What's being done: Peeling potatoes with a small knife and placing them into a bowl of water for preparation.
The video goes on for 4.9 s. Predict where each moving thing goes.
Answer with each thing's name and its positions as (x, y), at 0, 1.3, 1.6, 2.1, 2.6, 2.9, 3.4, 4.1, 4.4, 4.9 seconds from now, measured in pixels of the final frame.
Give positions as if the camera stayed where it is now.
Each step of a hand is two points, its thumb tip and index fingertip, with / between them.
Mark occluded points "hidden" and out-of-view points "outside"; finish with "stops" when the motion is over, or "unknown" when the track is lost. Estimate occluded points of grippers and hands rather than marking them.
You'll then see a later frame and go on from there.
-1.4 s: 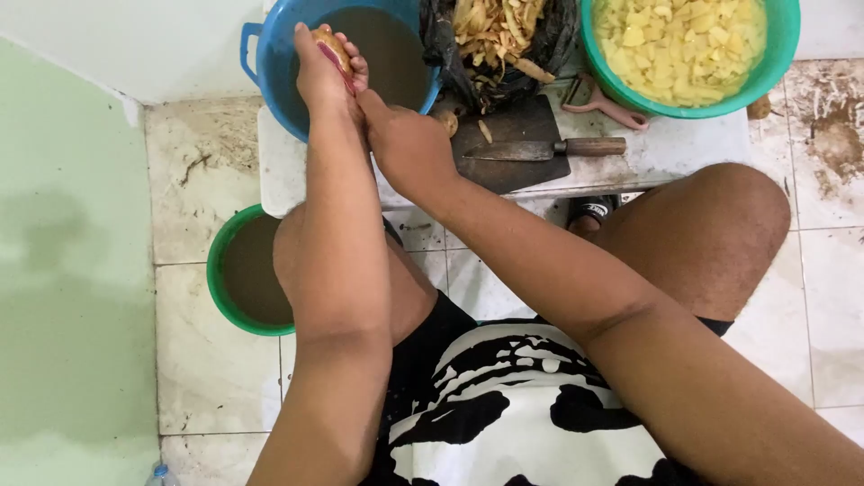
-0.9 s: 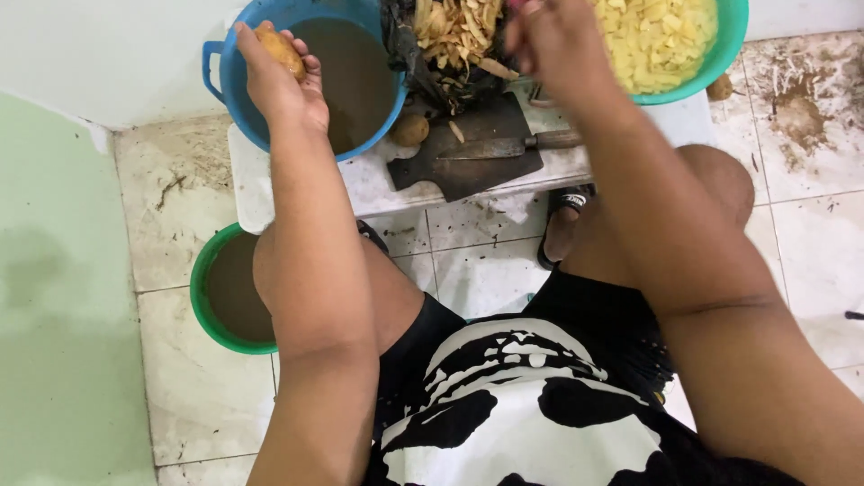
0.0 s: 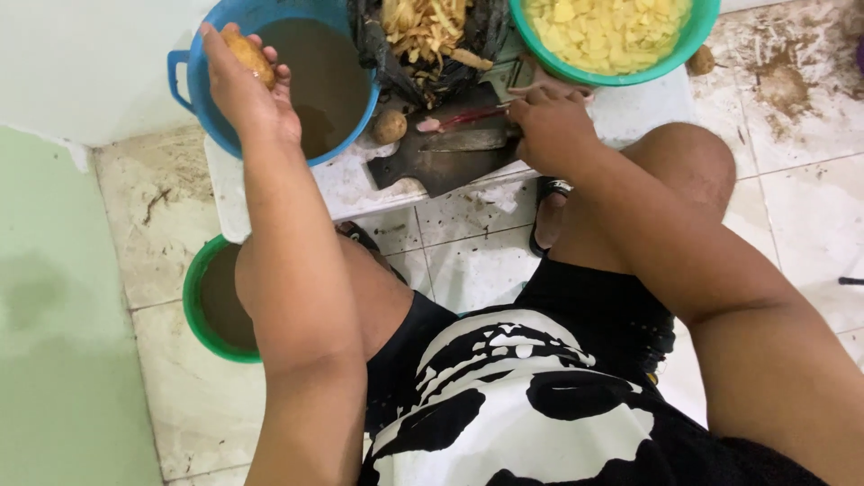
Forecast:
knife with wooden handle: (497, 138) (607, 22) outside (672, 19) (663, 18) (496, 151) (473, 140) stops
right hand: (527, 145)/(513, 115) (618, 40)/(624, 36) (696, 10)/(688, 22) (672, 43)/(688, 20) (676, 64)/(686, 22) (530, 159)/(506, 135) (520, 134)/(493, 113) (437, 186)/(438, 190) (446, 158)/(445, 171) unknown

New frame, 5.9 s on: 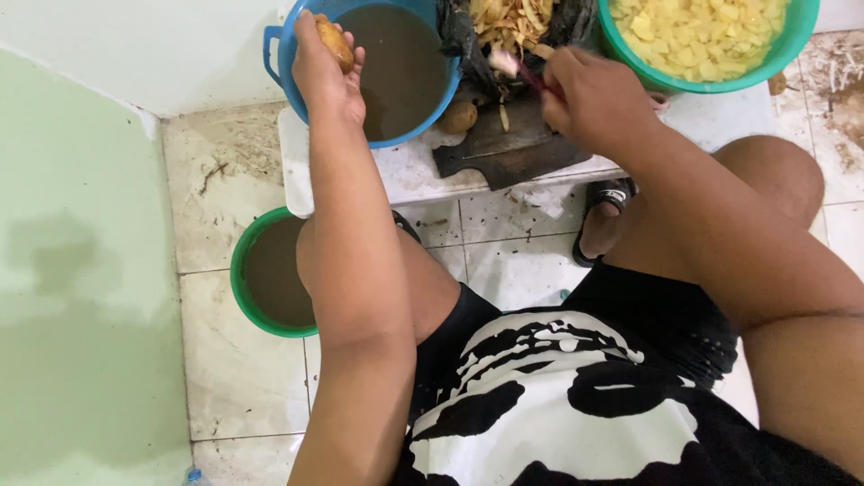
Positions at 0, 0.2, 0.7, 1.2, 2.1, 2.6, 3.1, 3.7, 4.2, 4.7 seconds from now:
oblong unpeeled potato: (333, 43) (332, 43) (307, 43) (317, 44) (339, 45) (335, 41) (342, 38) (345, 44) (347, 41) (344, 35)
red toothbrush: (535, 81) (458, 68) (384, 55) (356, 74) (350, 48) (355, 33) (356, 37) (360, 66) (359, 56) (359, 53)
left hand: (304, 16)/(330, 21) (302, 14)/(322, 18) (275, 28)/(301, 35) (286, 31)/(314, 35) (309, 26)/(341, 28) (310, 35)/(345, 24) (320, 27)/(352, 18) (315, 26)/(340, 15) (313, 28)/(344, 16) (307, 20)/(342, 9)
right hand: (548, 95)/(555, 87) (483, 72)/(480, 69) (405, 77)/(388, 63) (389, 109)/(363, 82) (366, 86)/(353, 53) (375, 76)/(363, 50) (376, 78)/(366, 53) (389, 106)/(370, 77) (384, 97)/(367, 67) (383, 86)/(369, 69)

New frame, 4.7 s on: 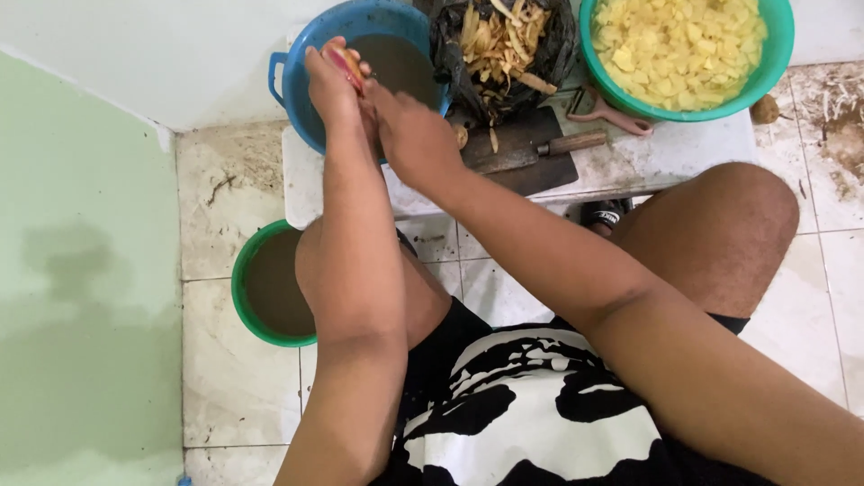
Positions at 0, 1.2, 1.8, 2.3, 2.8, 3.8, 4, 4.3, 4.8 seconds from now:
oblong unpeeled potato: (347, 65) (320, 74) (331, 72) (343, 76) (347, 76) (353, 73) (360, 73) (348, 73) (348, 70)
red toothbrush: (358, 82) (357, 108) (356, 93) (355, 79) (358, 76) (381, 101) (383, 94) (380, 101) (373, 82)
left hand: (312, 52)/(345, 42) (290, 53)/(320, 53) (304, 51)/(333, 51) (310, 47)/(342, 49) (314, 46)/(348, 49) (327, 48)/(360, 50) (335, 50)/(367, 52) (317, 47)/(352, 44) (314, 43)/(348, 34)
right hand: (379, 113)/(367, 97) (380, 133)/(361, 110) (386, 129)/(365, 108) (379, 118)/(361, 88) (377, 109)/(365, 87) (401, 130)/(386, 103) (401, 122)/(386, 103) (401, 129)/(386, 104) (393, 102)/(377, 89)

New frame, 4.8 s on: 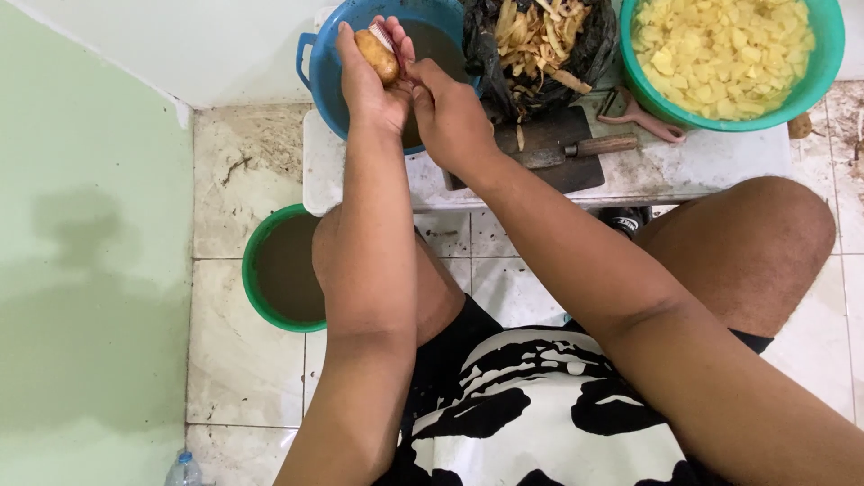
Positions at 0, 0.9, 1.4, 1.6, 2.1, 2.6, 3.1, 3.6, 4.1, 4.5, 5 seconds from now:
oblong unpeeled potato: (377, 55) (360, 57) (347, 46) (347, 48) (369, 59) (374, 54) (376, 50) (376, 61) (375, 54) (362, 50) (373, 54)
red toothbrush: (404, 69) (411, 105) (412, 95) (412, 90) (385, 64) (388, 62) (403, 72) (397, 76) (389, 62) (391, 91) (397, 71)
left hand: (345, 25)/(380, 19) (341, 51)/(362, 33) (305, 26)/(354, 30) (303, 32)/(344, 32) (335, 22)/(363, 31) (341, 21)/(367, 31) (341, 20)/(366, 29) (347, 20)/(369, 30) (344, 21)/(375, 31) (327, 27)/(360, 36) (341, 32)/(376, 30)
right hand: (423, 91)/(407, 76) (428, 130)/(415, 106) (447, 122)/(423, 122) (435, 104)/(419, 112) (408, 90)/(391, 70) (410, 94)/(401, 85) (417, 95)/(409, 85) (414, 103)/(405, 92) (409, 91)/(395, 71) (414, 119)/(400, 104) (409, 92)/(398, 86)

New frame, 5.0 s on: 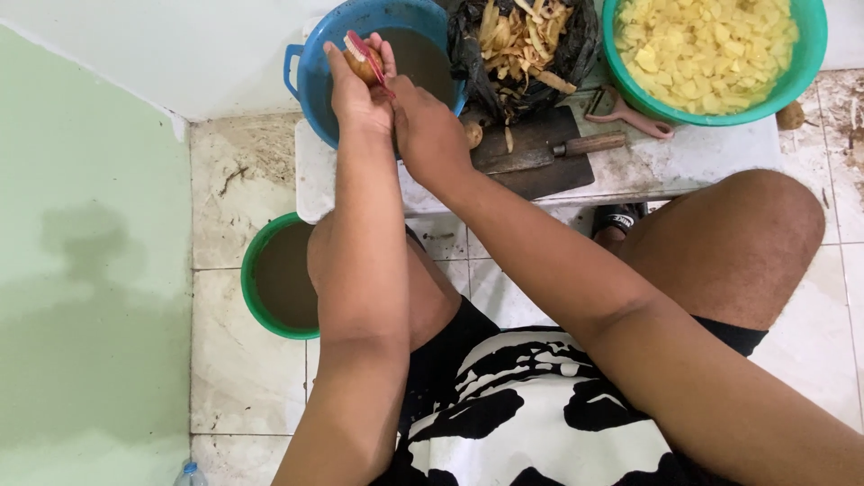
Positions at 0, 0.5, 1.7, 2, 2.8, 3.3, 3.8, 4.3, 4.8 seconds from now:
oblong unpeeled potato: (360, 63) (348, 64) (345, 66) (336, 60) (330, 48) (346, 47) (357, 44) (338, 53) (338, 43)
red toothbrush: (382, 81) (383, 83) (390, 106) (385, 96) (378, 83) (390, 83) (398, 62) (393, 61) (387, 60)
left hand: (327, 44)/(362, 40) (313, 50)/(350, 44) (307, 51)/(341, 51) (295, 46)/(321, 47) (297, 41)/(338, 38) (317, 31)/(353, 17) (333, 26)/(367, 5) (306, 20)/(335, 35) (313, 24)/(336, 26)
right hand: (394, 101)/(383, 95) (394, 99)/(382, 91) (405, 131)/(393, 115) (404, 117)/(395, 113) (396, 101)/(385, 84) (407, 105)/(396, 92) (416, 83)/(405, 67) (430, 88)/(430, 104) (407, 72)/(390, 60)

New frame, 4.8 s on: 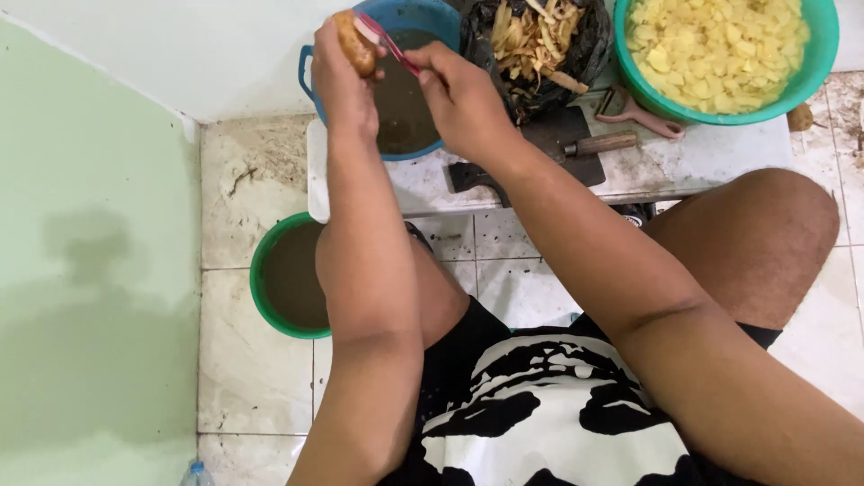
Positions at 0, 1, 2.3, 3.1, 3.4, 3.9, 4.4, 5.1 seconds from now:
oblong unpeeled potato: (355, 43) (379, 47) (355, 53) (377, 59) (376, 61) (358, 55) (346, 50) (372, 48)
red toothbrush: (404, 59) (392, 47) (390, 90) (392, 68) (400, 82) (406, 101) (399, 81) (385, 45)
left hand: (331, 25)/(353, 27) (352, 23)/(376, 51) (323, 40)/(367, 42) (348, 42)/(385, 42) (347, 46)/(380, 43) (327, 43)/(358, 44) (319, 40)/(343, 35) (339, 26)/(379, 19)
right hand: (424, 71)/(406, 60) (407, 66)/(396, 64) (413, 113)/(400, 95) (406, 85)/(400, 78) (414, 98)/(408, 92) (427, 120)/(418, 114) (446, 134)/(442, 152) (404, 67)/(395, 69)

